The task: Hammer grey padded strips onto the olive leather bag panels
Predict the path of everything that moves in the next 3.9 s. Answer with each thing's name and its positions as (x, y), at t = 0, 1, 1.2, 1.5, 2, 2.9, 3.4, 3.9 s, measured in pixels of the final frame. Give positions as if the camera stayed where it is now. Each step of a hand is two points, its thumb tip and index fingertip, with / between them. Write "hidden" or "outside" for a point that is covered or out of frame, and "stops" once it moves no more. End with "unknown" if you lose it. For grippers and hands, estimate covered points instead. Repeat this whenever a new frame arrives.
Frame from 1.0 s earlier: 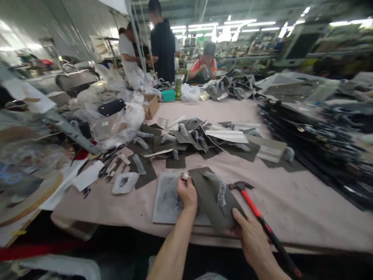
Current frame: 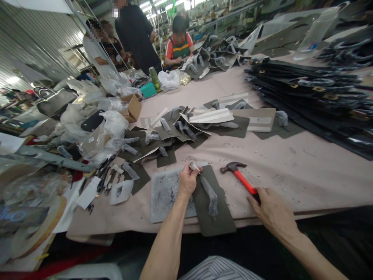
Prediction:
red and black claw hammer: (253, 191) (239, 163) (265, 148) (239, 179) (254, 197) (254, 197) (250, 189) (250, 191)
olive leather panel with grey strip: (212, 201) (212, 201) (212, 201) (212, 201) (210, 202) stops
left hand: (199, 168)/(198, 167) (201, 174)/(204, 171) (201, 174)/(204, 171) (201, 174)/(204, 172) (202, 174)/(202, 171) (201, 170)/(198, 169) (203, 173)/(202, 172) (203, 174)/(204, 174)
right hand: (251, 195)/(256, 193) (236, 167)/(244, 175) (249, 162)/(250, 170) (237, 183)/(243, 190) (216, 200)/(205, 196) (201, 195)/(203, 183) (244, 189)/(249, 186) (243, 189)/(245, 190)

